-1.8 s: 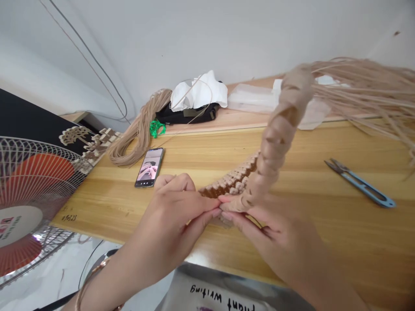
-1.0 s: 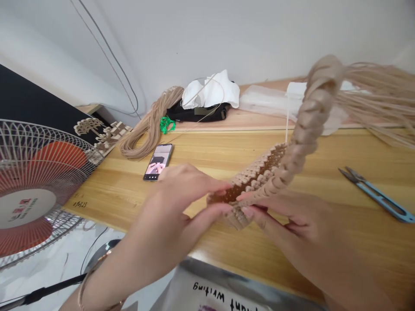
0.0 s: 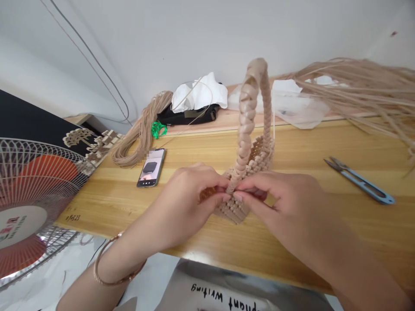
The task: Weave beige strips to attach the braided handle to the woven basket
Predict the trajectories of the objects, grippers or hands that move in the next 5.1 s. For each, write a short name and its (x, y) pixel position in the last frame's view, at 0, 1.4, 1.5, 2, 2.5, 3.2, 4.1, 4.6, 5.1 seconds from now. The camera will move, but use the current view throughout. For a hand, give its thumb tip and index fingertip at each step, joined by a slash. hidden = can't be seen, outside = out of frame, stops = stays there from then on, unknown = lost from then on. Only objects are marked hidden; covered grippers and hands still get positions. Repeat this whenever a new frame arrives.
woven beige basket with braided handle: (246, 176) (250, 182) (250, 182) (251, 176) (251, 176) (251, 177) (252, 171) (248, 162) (243, 153)
thin beige weaving strip: hidden (247, 212) (248, 210) (248, 195) (247, 196) (245, 198) (237, 202) (228, 182) (230, 168)
left hand: (226, 193)/(231, 201) (230, 194)/(228, 200) (231, 194)/(231, 199) (233, 194)/(232, 200) (233, 196)/(234, 203) (231, 198)/(231, 206) (223, 191)/(232, 186) (239, 192)/(233, 175) (231, 171)/(235, 159)
right hand: (243, 192)/(234, 198) (255, 217)/(245, 227) (255, 213)/(246, 225) (251, 201)/(244, 203) (250, 199)/(245, 202) (242, 210)/(241, 219) (236, 197)/(230, 202) (232, 184)/(227, 178) (232, 166)/(227, 163)

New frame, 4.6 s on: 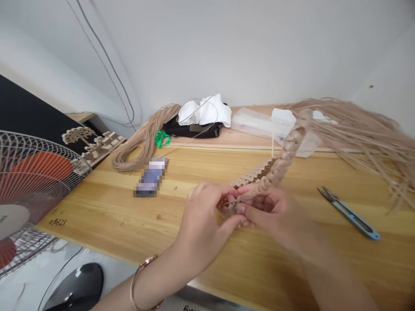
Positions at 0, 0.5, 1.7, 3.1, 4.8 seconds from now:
woven beige basket with braided handle: (252, 187) (248, 177) (220, 244) (220, 265) (219, 277)
thin beige weaving strip: (232, 204) (234, 189) hidden (207, 244) (204, 258)
left hand: (241, 214)/(238, 197) (234, 192)/(240, 181) (216, 212)/(221, 216) (195, 237)/(204, 253) (197, 275)/(203, 268)
right hand: (236, 206)/(231, 200) (236, 187)/(232, 185) (223, 212)/(234, 235) (218, 237)/(217, 250) (206, 255)/(206, 257)

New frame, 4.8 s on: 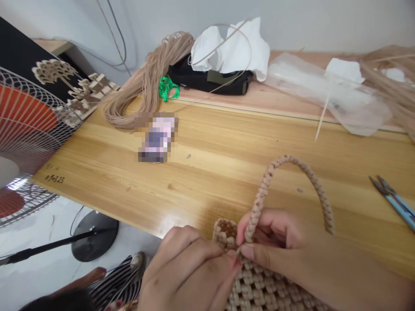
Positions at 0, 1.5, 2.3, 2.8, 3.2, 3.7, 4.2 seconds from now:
woven beige basket with braided handle: (263, 281) (257, 277) (264, 273) (251, 273) (251, 275) (252, 277) (267, 274)
thin beige weaving strip: (238, 251) (239, 234) (237, 227) (236, 225) (237, 226) stops
left hand: (230, 270)/(241, 267) (241, 240)/(239, 241) (230, 223)/(233, 241) (233, 227)/(229, 234) (231, 232)/(233, 237) (229, 235)/(240, 235) (231, 233)/(240, 238)
right hand: (240, 247)/(239, 248) (237, 229)/(238, 237) (249, 221)/(245, 231) (256, 224)/(249, 240) (246, 221)/(248, 241) (251, 223)/(256, 248) (251, 221)/(262, 246)

